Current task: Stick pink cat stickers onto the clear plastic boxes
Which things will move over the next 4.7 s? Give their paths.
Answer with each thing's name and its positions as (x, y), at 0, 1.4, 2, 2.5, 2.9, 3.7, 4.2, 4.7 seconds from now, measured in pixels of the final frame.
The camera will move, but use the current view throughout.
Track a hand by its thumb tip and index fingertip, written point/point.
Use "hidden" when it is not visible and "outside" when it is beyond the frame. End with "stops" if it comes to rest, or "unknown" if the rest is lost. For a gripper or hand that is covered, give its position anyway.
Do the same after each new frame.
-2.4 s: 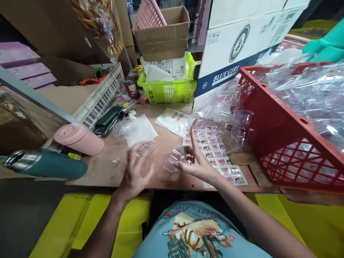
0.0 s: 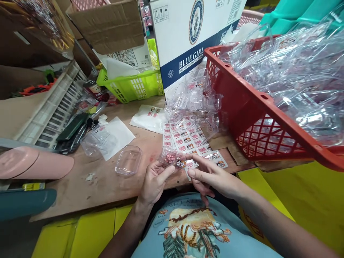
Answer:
clear plastic box: (173, 158) (186, 126) hidden hidden hidden hidden hidden hidden
white sticker backing sheet: (149, 118) (149, 118) (149, 118) (148, 115) (156, 133) (182, 153) (174, 147) (170, 139)
pink cat sticker: hidden hidden hidden hidden (170, 133) (197, 160) (203, 143) (208, 129)
pink cat sticker: hidden hidden hidden hidden (167, 121) (189, 147) (183, 141) (179, 137)
left hand: (177, 166)/(178, 158) (180, 143)/(182, 137) (164, 161)/(165, 153) (148, 114)/(147, 119) (137, 149)/(144, 136) (177, 149)/(173, 139) (177, 149)/(175, 141) (166, 138)/(157, 133)
right hand: (188, 173)/(179, 160) (190, 133)/(193, 108) (193, 141)/(184, 134) (166, 152)/(159, 151) (168, 120)/(168, 122) (189, 137)/(189, 118) (182, 150)/(180, 146) (214, 127)/(213, 134)

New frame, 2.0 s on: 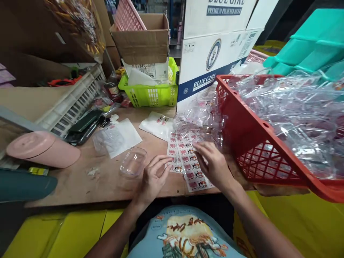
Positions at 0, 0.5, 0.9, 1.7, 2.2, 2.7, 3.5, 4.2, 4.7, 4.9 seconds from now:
clear plastic box: (133, 162) (133, 162) (133, 162) (133, 162) (133, 162) (133, 162) (132, 163) (159, 161) (172, 161) (172, 161)
white sticker backing sheet: (157, 125) (157, 122) (169, 139) (188, 162) (181, 155) (176, 148) (122, 115) stops
pink cat sticker: hidden hidden (181, 142) (201, 170) (207, 156) (213, 144) (211, 130) (174, 156) (176, 161) (176, 161)
pink cat sticker: hidden hidden (179, 130) (194, 158) (188, 151) (183, 147) (169, 146) hidden hidden hidden
left hand: (169, 166)/(172, 160) (158, 121)/(157, 125) (151, 151)/(161, 141) (184, 157)/(180, 148) (184, 157)/(181, 150) (173, 145)/(164, 140) (148, 165)/(138, 147) (159, 160)/(162, 156) (180, 166)/(180, 159) (180, 166)/(179, 158)
right hand: (199, 152)/(191, 144) (172, 158)/(166, 156) (182, 130)/(179, 132) (197, 148)/(198, 131) (188, 159)/(186, 155) (218, 143)/(217, 149) (217, 139)/(216, 130) (201, 177)/(183, 153) (200, 178)/(184, 161) (199, 177)/(185, 160)

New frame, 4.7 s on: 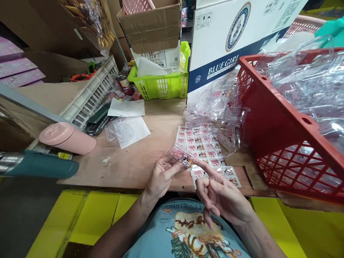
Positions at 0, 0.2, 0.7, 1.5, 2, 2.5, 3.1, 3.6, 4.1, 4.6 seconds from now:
clear plastic box: (180, 157) (179, 157) (178, 156) (176, 158) (204, 129) hidden hidden hidden hidden hidden
white sticker backing sheet: (126, 108) (126, 108) (126, 108) (126, 108) (126, 108) (126, 108) (120, 88) (163, 131) (173, 136) (179, 144)
pink cat sticker: hidden hidden hidden hidden hidden hidden hidden (176, 135) (185, 140) hidden
left hand: (185, 164)/(186, 156) (186, 164)/(186, 155) (184, 163)/(184, 154) (176, 153)/(179, 152) (190, 150)/(192, 144) (129, 122)/(131, 116) (124, 87)/(125, 79) (161, 138)/(164, 131) (176, 145)/(176, 137) (180, 148)/(182, 143)
right hand: (208, 180)/(192, 158) (207, 179)/(192, 157) (204, 174)/(191, 156) (193, 173)/(197, 150) (210, 136)/(217, 112) (238, 102)/(247, 69) (182, 147)/(169, 138) (172, 122)/(173, 121) (186, 142)/(186, 134) (189, 140)/(187, 146)

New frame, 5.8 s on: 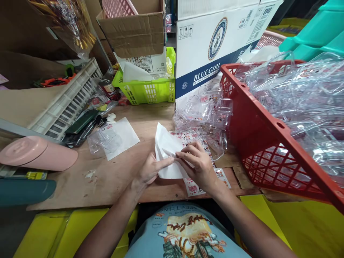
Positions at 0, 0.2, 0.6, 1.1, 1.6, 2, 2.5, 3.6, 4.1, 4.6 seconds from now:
clear plastic box: hidden hidden hidden hidden hidden (103, 144) (139, 120) (161, 147) (163, 146) (162, 149)
white sticker backing sheet: (169, 152) (173, 155) (172, 148) (145, 154) (172, 162) (158, 140) stops
pink cat sticker: hidden hidden (197, 137) (176, 140) (185, 134) (140, 109) (165, 95) (167, 147) (166, 148) (164, 149)
left hand: (175, 159)/(176, 150) (177, 162)/(177, 152) (173, 149)/(167, 135) (164, 141)/(178, 141) (159, 156)/(157, 141) (125, 151)/(110, 127) (127, 150)/(133, 143) (166, 154)/(164, 144) (166, 153)/(166, 145) (162, 152)/(163, 147)
right hand: (178, 158)/(174, 157) (181, 150)/(182, 156) (204, 134)/(202, 138) (188, 144)/(186, 143) (183, 154)/(184, 134) (135, 145)/(142, 117) (141, 121)/(169, 101) (187, 163)/(175, 153) (181, 161)/(172, 153) (177, 162)/(169, 152)

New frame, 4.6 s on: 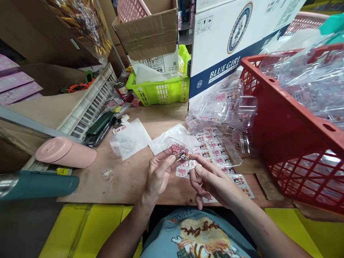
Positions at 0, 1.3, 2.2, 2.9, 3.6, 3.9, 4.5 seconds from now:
clear plastic box: (122, 143) (122, 143) (122, 143) (122, 143) (116, 139) (135, 143) (156, 156)
white sticker backing sheet: (171, 139) (171, 139) (183, 142) hidden hidden hidden hidden
left hand: (177, 156)/(178, 151) (179, 151)/(179, 149) (170, 157)/(170, 160) (181, 155)/(188, 143) (121, 155)/(125, 129) (142, 161)/(133, 130) (159, 168)/(144, 140)
right hand: (195, 167)/(184, 156) (188, 169)/(195, 141) (193, 157)/(194, 133) unknown

